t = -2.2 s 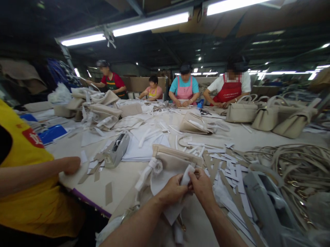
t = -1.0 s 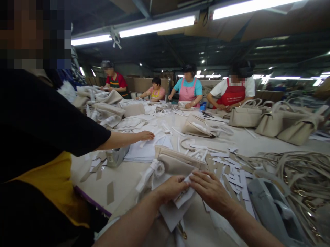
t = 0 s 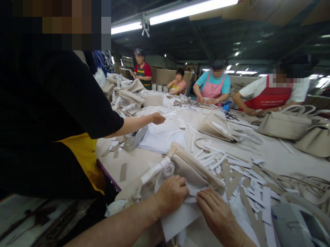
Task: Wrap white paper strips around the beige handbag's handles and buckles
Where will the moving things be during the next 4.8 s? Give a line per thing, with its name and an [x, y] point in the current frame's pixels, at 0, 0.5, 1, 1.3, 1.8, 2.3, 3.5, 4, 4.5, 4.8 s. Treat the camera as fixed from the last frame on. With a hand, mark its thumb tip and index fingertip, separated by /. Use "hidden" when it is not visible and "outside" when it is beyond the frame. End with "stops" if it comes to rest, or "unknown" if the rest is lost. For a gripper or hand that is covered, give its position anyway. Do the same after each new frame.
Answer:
beige handbag: [190, 180] [190, 180] [190, 180] [190, 180] [190, 180] [190, 180] [187, 184] [187, 189] [232, 209] [216, 199]
white wrapping paper: [181, 211] [184, 214] [183, 215] [184, 217] [183, 216] [182, 217] [180, 231] [179, 232] [217, 196] [185, 177]
left hand: [189, 196]/[187, 195] [189, 205]/[189, 195] [189, 197]/[189, 195] [192, 216]/[190, 198] [187, 201]/[189, 195] [191, 198]/[191, 187] [199, 221]/[196, 201] [192, 211]/[199, 204] [212, 193]/[221, 194] [176, 173]/[183, 175]
right hand: [204, 204]/[195, 199] [200, 201]/[197, 202] [202, 206]/[197, 204] [201, 200]/[197, 202] [203, 208]/[198, 208] [204, 212]/[195, 206] [202, 175]/[209, 162] [211, 171]/[212, 174] [258, 201]/[255, 210] [224, 220]/[217, 221]

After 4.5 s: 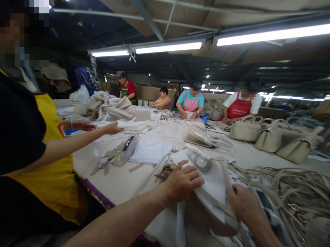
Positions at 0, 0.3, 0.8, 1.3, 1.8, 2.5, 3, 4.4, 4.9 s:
beige handbag: [209, 192] [199, 191] [183, 181] [186, 181] [188, 187] stops
white wrapping paper: [199, 185] [175, 180] [174, 180] [173, 182] [176, 180] [177, 178] [178, 179] [180, 176] [179, 176]
left hand: [195, 183]/[201, 184] [168, 177]/[174, 178] [167, 178]/[170, 176] [161, 178]/[162, 171] [167, 187]/[165, 180] [167, 176]/[171, 174] [170, 165]/[172, 171] [175, 175]/[177, 170] [173, 175]/[175, 170]
right hand: [228, 186]/[227, 195] [205, 204]/[202, 208] [191, 185]/[197, 194] [178, 177]/[179, 168] [183, 177]/[183, 164] [181, 179]/[178, 176] [182, 179]/[178, 176] [177, 175]/[175, 177] [177, 174]/[175, 174]

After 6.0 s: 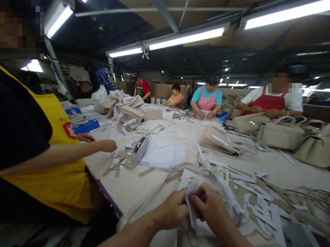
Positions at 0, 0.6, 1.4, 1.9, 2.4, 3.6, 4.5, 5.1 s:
beige handbag: [206, 211] [206, 211] [210, 218] [220, 233] outside outside [219, 240] [220, 240]
white wrapping paper: [192, 196] [201, 195] [209, 223] outside outside [228, 241] [234, 228] [232, 229]
left hand: [193, 212]/[204, 202] [190, 212]/[199, 204] [197, 221]/[214, 214] outside/[224, 243] outside [217, 233]/[222, 236] [225, 232]/[223, 230] [231, 239]/[230, 239]
right hand: [193, 196]/[198, 199] [200, 202]/[205, 190] [228, 233]/[218, 227] unknown

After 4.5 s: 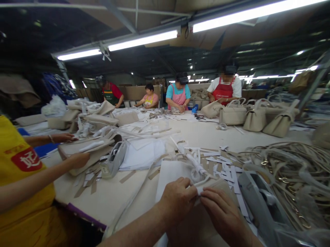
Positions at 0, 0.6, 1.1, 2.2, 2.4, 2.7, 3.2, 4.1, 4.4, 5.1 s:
piece of clear tape: hidden hidden hidden hidden hidden hidden hidden hidden [297, 232] [204, 199]
left hand: [194, 197]/[193, 196] [197, 199]/[197, 200] [192, 198]/[198, 182] [194, 198]/[198, 193] [194, 198]/[200, 196] [201, 204]/[199, 199] [200, 193]/[200, 186] [198, 194]/[200, 189] stops
right hand: [207, 204]/[200, 202] [203, 193]/[204, 197] [203, 198]/[202, 192] [211, 209]/[206, 201] [208, 201]/[208, 205] [206, 201]/[208, 205] [209, 191]/[211, 188] [292, 218]/[289, 223] outside [213, 207]/[208, 206]

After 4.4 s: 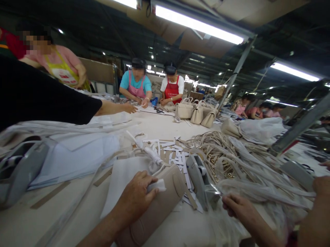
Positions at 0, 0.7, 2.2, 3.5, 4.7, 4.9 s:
beige handbag: [152, 202] [149, 203] [145, 206] [146, 206] [149, 204] [150, 204]
white wrapping paper: [158, 185] [157, 186] [154, 192] [151, 195] [155, 188] [154, 184]
piece of clear tape: [217, 191] [162, 192] [155, 192] hidden hidden hidden
left hand: [156, 189]/[158, 183] [155, 191]/[157, 183] [146, 200]/[151, 192] [136, 206]/[140, 206] [152, 191]/[154, 188] [150, 191]/[151, 186]
right hand: [223, 197]/[226, 208] [170, 197]/[166, 197] [159, 194]/[155, 191] [159, 203]/[155, 184] [162, 197]/[157, 189] [161, 190]/[159, 191]

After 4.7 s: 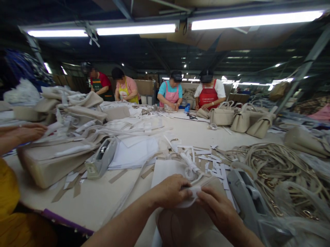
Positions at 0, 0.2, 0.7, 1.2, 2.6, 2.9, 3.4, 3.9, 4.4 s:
white wrapping paper: [194, 192] [193, 188] [196, 192] [194, 187] [193, 191] [192, 188] [187, 185] stops
piece of clear tape: hidden hidden hidden hidden outside [212, 201] [191, 189] [193, 182] hidden
left hand: [192, 194]/[193, 192] [189, 193]/[190, 189] [196, 201]/[195, 194] [190, 190]/[191, 187] [188, 193]/[191, 190] [188, 192]/[191, 189] [185, 188]/[188, 186] stops
right hand: [201, 203]/[196, 194] [201, 196]/[198, 196] [200, 191]/[199, 195] [253, 215]/[252, 208] outside [220, 207]/[217, 209] [194, 192]/[192, 190] [192, 183]/[194, 175] [202, 180]/[201, 170]

